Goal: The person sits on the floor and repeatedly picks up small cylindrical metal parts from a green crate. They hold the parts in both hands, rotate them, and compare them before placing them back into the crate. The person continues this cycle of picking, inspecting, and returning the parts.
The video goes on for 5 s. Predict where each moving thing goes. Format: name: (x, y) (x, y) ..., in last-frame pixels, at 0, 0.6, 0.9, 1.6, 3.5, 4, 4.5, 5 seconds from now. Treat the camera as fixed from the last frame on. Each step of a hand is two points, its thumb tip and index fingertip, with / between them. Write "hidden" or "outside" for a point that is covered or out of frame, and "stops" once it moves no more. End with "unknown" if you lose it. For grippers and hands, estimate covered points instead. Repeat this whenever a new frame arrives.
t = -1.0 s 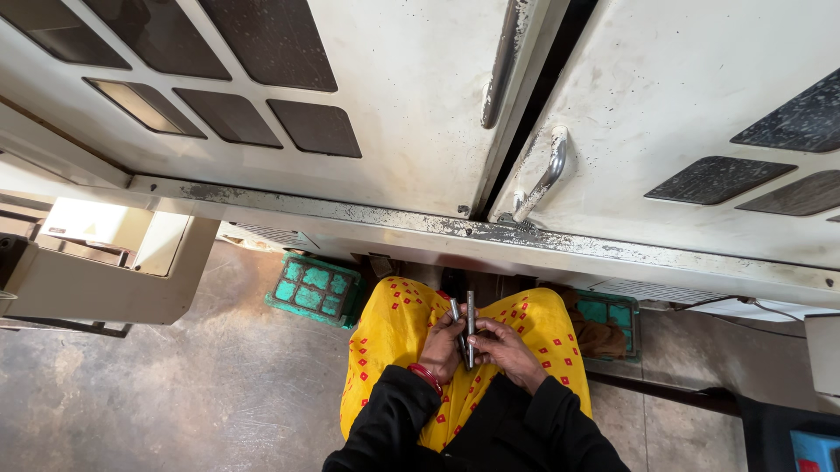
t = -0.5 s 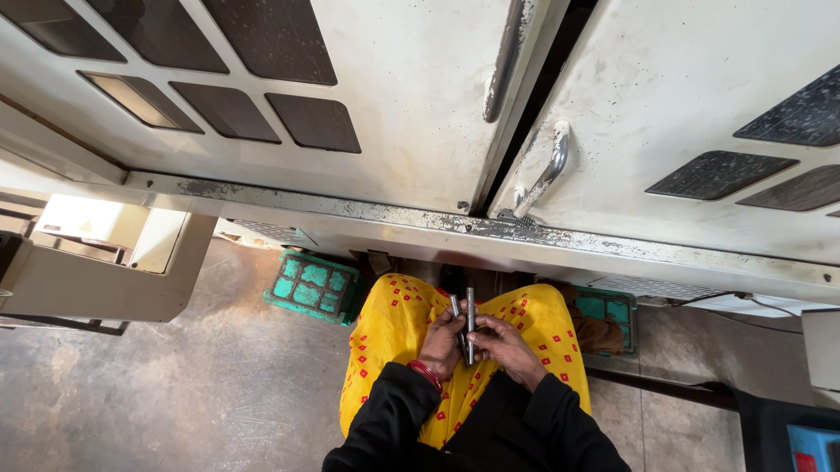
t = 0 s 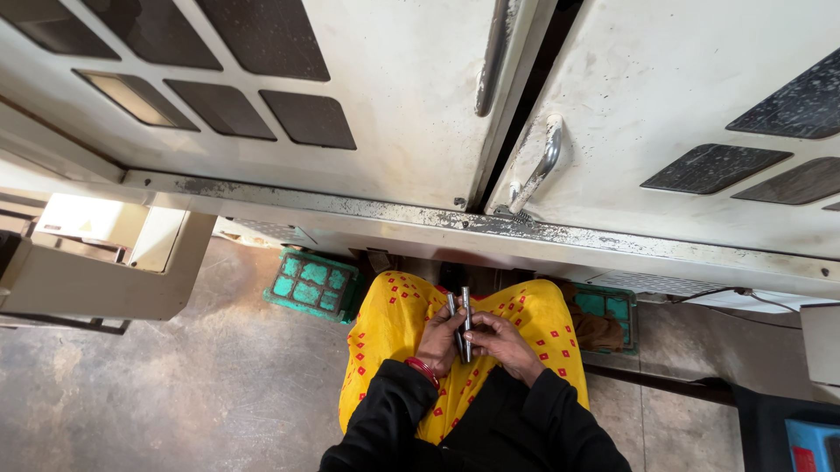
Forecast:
cylindrical steel rod: (455, 323) (427, 312) (426, 307) (432, 317) (483, 335) (481, 334) (491, 324) (436, 248)
cylindrical steel rod: (467, 324) (433, 306) (429, 299) (439, 312) (495, 337) (494, 334) (504, 327) (557, 294)
left hand: (461, 308)/(466, 303) (413, 298)/(424, 290) (406, 294)/(416, 284) (418, 302)/(428, 288) unknown
right hand: (467, 333)/(465, 325) (483, 313)/(473, 312) (483, 316)/(474, 315) (485, 315)/(476, 315) (476, 347)/(470, 348) (477, 348)/(470, 346) (486, 350)/(476, 342) (539, 285)/(520, 283)

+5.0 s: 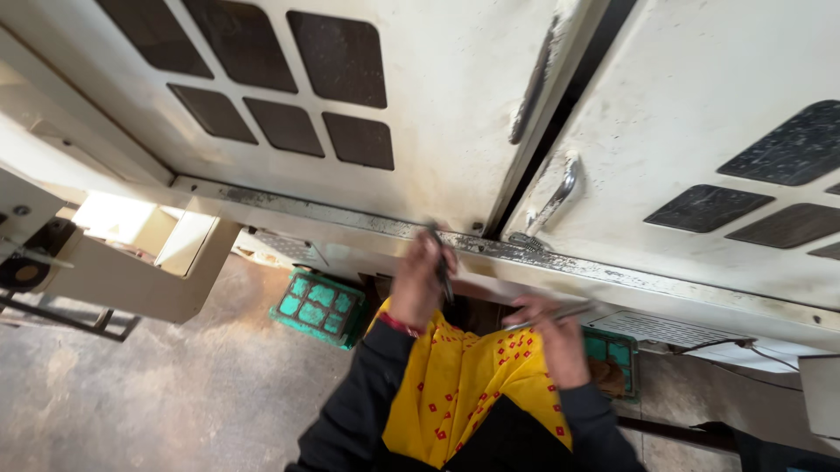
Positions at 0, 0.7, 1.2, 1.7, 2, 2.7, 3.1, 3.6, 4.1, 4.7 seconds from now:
cylindrical steel rod: (440, 262) (515, 142) (502, 136) (501, 148) (500, 150) (502, 148) (506, 152) stops
cylindrical steel rod: (551, 316) (566, 216) (566, 216) (562, 216) (559, 217) (555, 219) (557, 220) stops
left hand: (440, 246)/(452, 240) (556, 124)/(554, 135) (543, 119)/(556, 131) (543, 128)/(550, 126) (541, 128)/(549, 127) (543, 133)/(548, 120) (548, 137)/(551, 117) (553, 137)/(554, 114) stops
right hand: (534, 306)/(517, 303) (554, 213)/(536, 214) (553, 212)/(532, 206) (542, 214)/(524, 209) stops

